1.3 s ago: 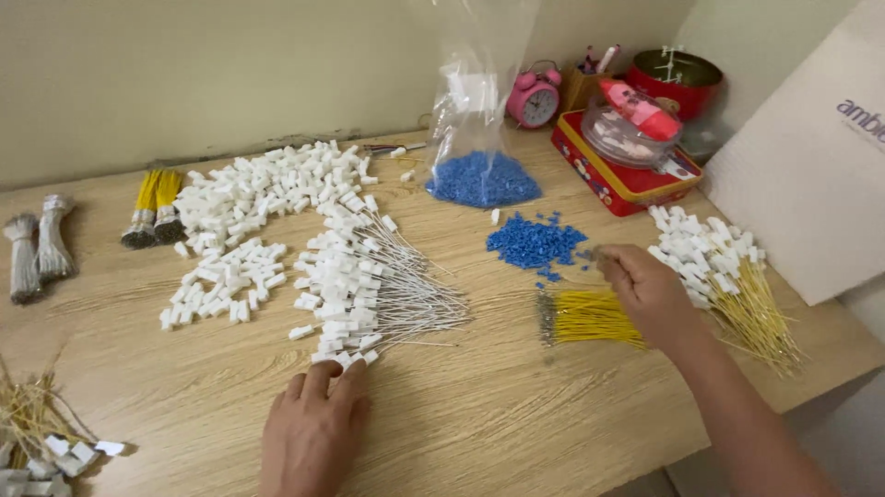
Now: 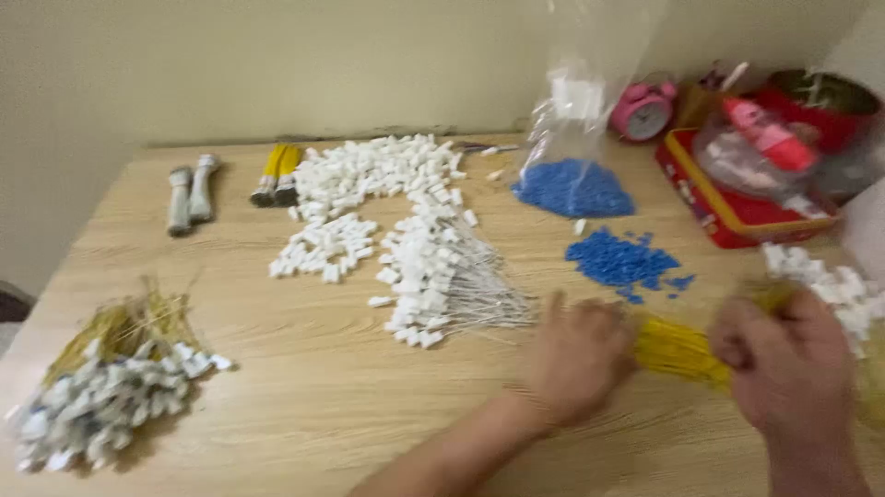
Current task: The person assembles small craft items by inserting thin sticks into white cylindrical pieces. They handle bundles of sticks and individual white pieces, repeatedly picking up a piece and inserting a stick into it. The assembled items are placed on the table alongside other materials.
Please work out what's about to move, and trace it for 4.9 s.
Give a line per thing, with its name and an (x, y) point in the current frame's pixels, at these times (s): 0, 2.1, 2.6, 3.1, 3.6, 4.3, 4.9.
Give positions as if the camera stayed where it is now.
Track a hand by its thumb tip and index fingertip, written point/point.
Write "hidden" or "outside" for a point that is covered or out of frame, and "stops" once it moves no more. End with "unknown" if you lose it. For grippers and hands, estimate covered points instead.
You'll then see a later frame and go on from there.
handful of yellow wires: (767, 301) hidden (171, 188) (185, 219) (198, 248) (247, 286) (247, 281)
pile of assembled yellow-wire connectors: (118, 387) (80, 378) (80, 357) (35, 341) (65, 275) (141, 155) (124, 154)
pair of tied white wire bundles: (191, 193) (191, 193) (191, 193) (217, 187) (225, 247) (228, 259) (216, 256)
left hand: (623, 366)/(624, 324) (172, 340)/(102, 328) (149, 337)/(85, 319) (86, 316)/(67, 290) (110, 244)/(106, 236) (200, 159)/(216, 144) (195, 182)/(202, 141)

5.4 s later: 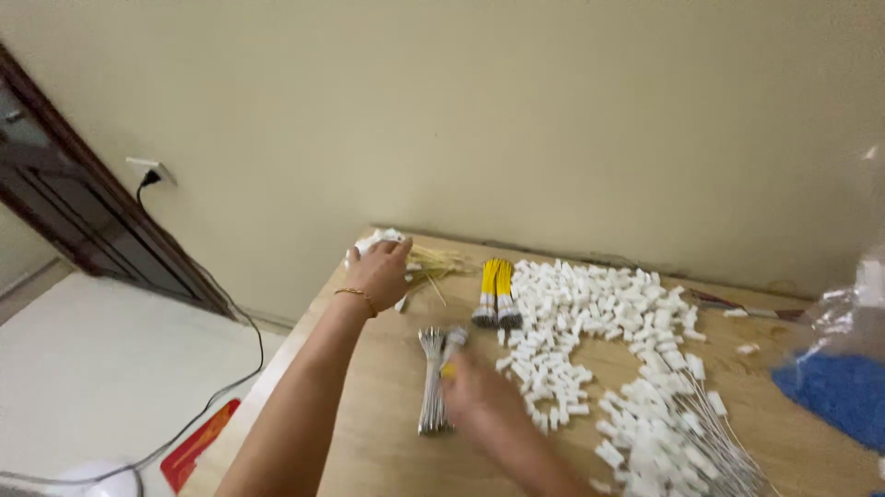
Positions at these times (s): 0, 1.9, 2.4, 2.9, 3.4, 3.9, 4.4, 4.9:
handful of yellow wires: (449, 370) outside outside outside outside outside outside outside
pile of assembled yellow-wire connectors: (398, 258) (439, 324) stops
pair of tied white wire bundles: (440, 377) (523, 330) (581, 381) stops
left hand: (414, 280)/(408, 243) (524, 343)/(495, 304) (593, 487)/(599, 471) outside outside outside outside outside
right hand: (445, 385)/(462, 363) outside outside outside outside outside outside outside

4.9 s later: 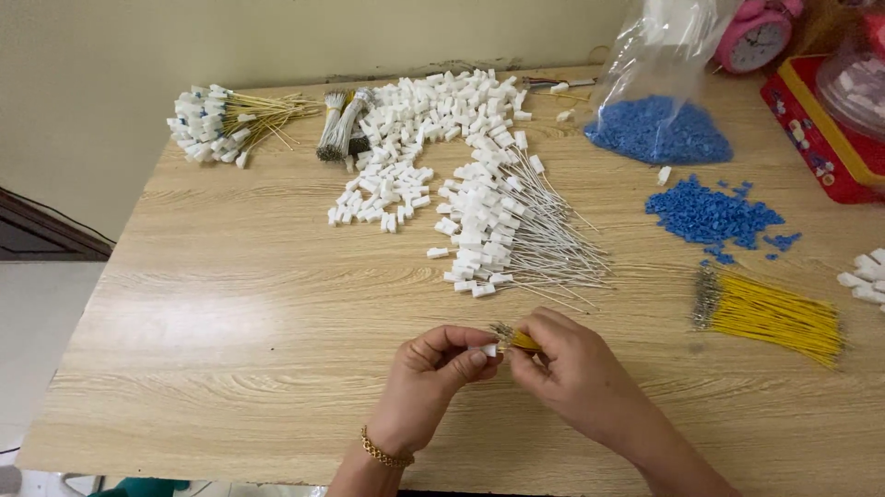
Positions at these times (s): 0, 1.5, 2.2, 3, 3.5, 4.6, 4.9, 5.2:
handful of yellow wires: (521, 340) (548, 311) (529, 321) (534, 331) (537, 328) (520, 315) (601, 256) (590, 283)
white connector with wire: (488, 351) (455, 360) stops
white connector with wire: (483, 290) (476, 312) (485, 331) (480, 332) (482, 335) (497, 341) (517, 349) (517, 349)
left hand: (481, 356)/(489, 342) (477, 322)/(473, 312) (480, 333)/(487, 334) (480, 340)/(485, 323) (481, 341)/(487, 326) (486, 349)/(491, 340) (476, 336)/(478, 327) (467, 267)/(465, 249)
right hand: (512, 356)/(530, 354) (525, 326)/(523, 324) (510, 337)/(508, 334) (522, 345)/(526, 329) (523, 344)/(532, 335) (513, 326)/(523, 336) (589, 269)/(579, 273) (568, 295)/(566, 299)

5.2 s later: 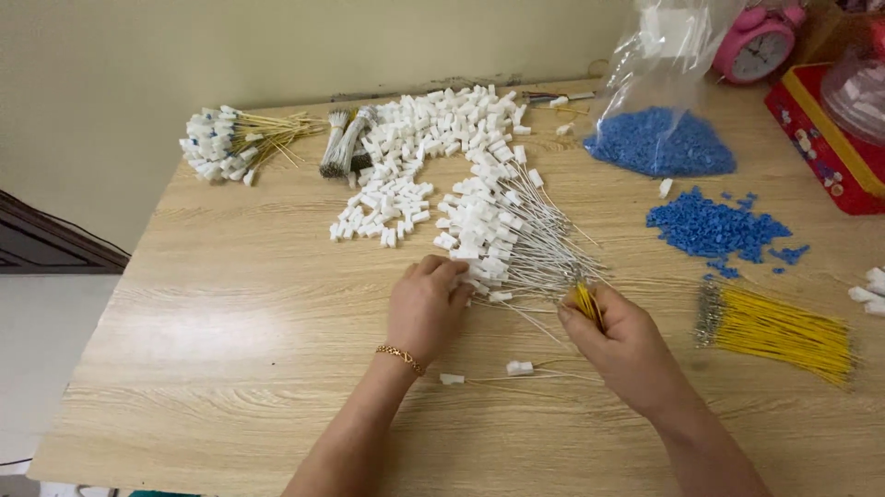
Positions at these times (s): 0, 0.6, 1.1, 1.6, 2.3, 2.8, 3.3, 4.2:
handful of yellow wires: (586, 302) (576, 319) (526, 362) (476, 363) (503, 349) (506, 348) (505, 358) (565, 316)
white connector with wire: (457, 301) (457, 296) (427, 330) (424, 338) (461, 360) (467, 362) (480, 368) (472, 381)
left hand: (464, 286)/(462, 268) (468, 301)/(456, 294) (429, 333)/(433, 321) (413, 343)/(421, 333) (441, 355)/(458, 347) (451, 356)/(464, 351) (468, 362)/(475, 357) (506, 304)/(499, 291)
right hand: (564, 315)/(563, 318) (549, 333)/(548, 331) (530, 374)/(524, 352) (484, 374)/(478, 354) (490, 368)/(498, 357) (490, 368)/(498, 364) (498, 372)/(512, 369) (546, 330)/(542, 327)

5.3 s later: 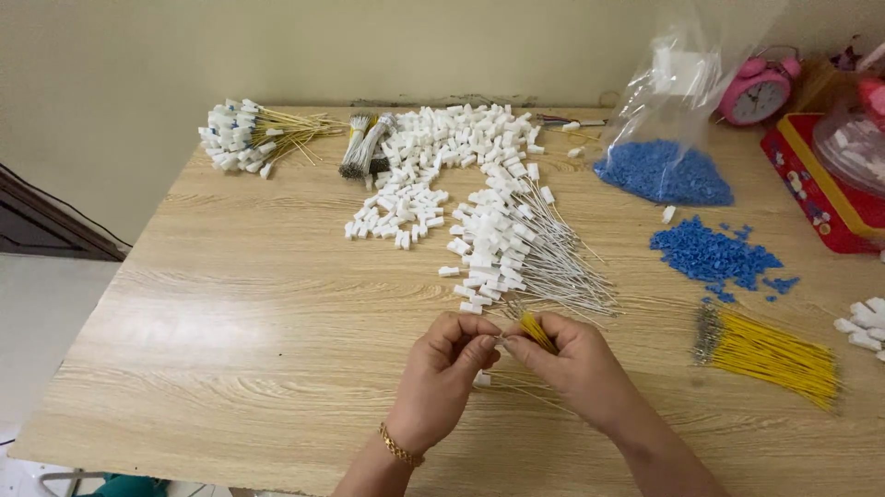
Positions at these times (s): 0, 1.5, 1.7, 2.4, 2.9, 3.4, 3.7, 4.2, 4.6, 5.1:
handful of yellow wires: (534, 329) (526, 324) (524, 327) (570, 294) (570, 291) (564, 295) (555, 301) (553, 313) (549, 320) (535, 330)
white connector with wire: (495, 340) (500, 333) (499, 337) (472, 370) stops
white connector with wire: hidden hidden hidden hidden hidden (476, 267) (473, 263) (500, 319) (492, 325) (498, 330)
left hand: (488, 340)/(494, 338) (495, 339)/(501, 327) (495, 344)/(499, 333) (450, 280)/(445, 259) (479, 274)/(478, 260) (483, 275)/(480, 259) (479, 273)/(479, 258) (490, 316)/(504, 316) (477, 303)/(505, 320) (482, 306)/(500, 332)
right hand: (514, 341)/(506, 339) (520, 340)/(519, 332) (516, 341)/(516, 333) (557, 304)/(553, 302) (559, 303)/(552, 304) (552, 307)/(545, 302) (543, 315)/(538, 314) (532, 328)/(528, 322) (528, 334)/(529, 328) (526, 337)/(530, 333)

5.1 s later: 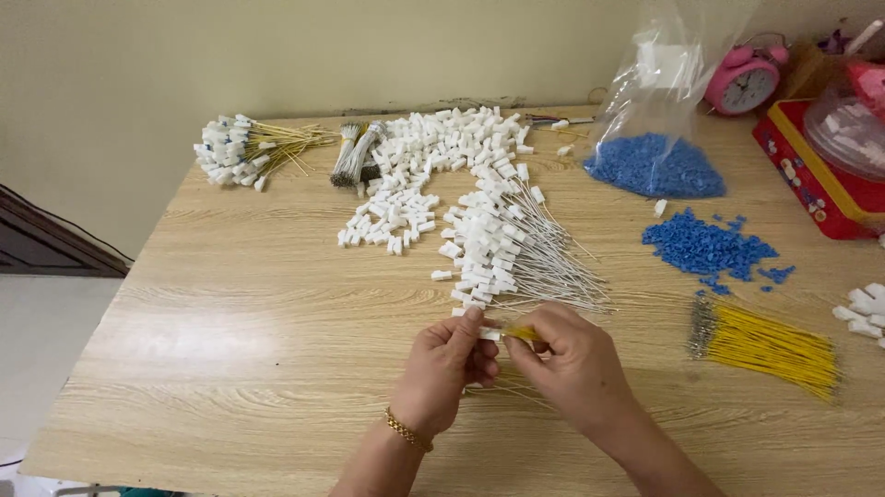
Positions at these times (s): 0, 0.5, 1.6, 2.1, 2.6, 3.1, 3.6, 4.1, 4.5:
handful of yellow wires: (523, 333) (519, 329) (643, 303) (593, 301) (566, 314) (546, 327) (547, 324) (529, 333) (534, 328)
white connector with wire: (488, 334) (486, 334) (466, 376) hidden hidden hidden hidden hidden hidden
white connector with wire: hidden hidden (463, 312) (466, 311) (470, 310) (495, 340) stops
left hand: (471, 311)/(491, 336) (469, 311)/(491, 336) (476, 356)/(473, 338) (478, 308)/(472, 301) (477, 317)/(483, 309) (494, 341)/(498, 338) (488, 345)/(498, 327) (481, 338)/(496, 330) (480, 334)/(495, 329)
right hand: (514, 341)/(518, 336) (510, 343)/(515, 333) (639, 282)/(622, 292) (573, 311)/(564, 305) (547, 330)/(541, 326) (521, 345)/(520, 335) (527, 338)/(526, 331) (520, 345)/(524, 339) (524, 344)/(524, 339)

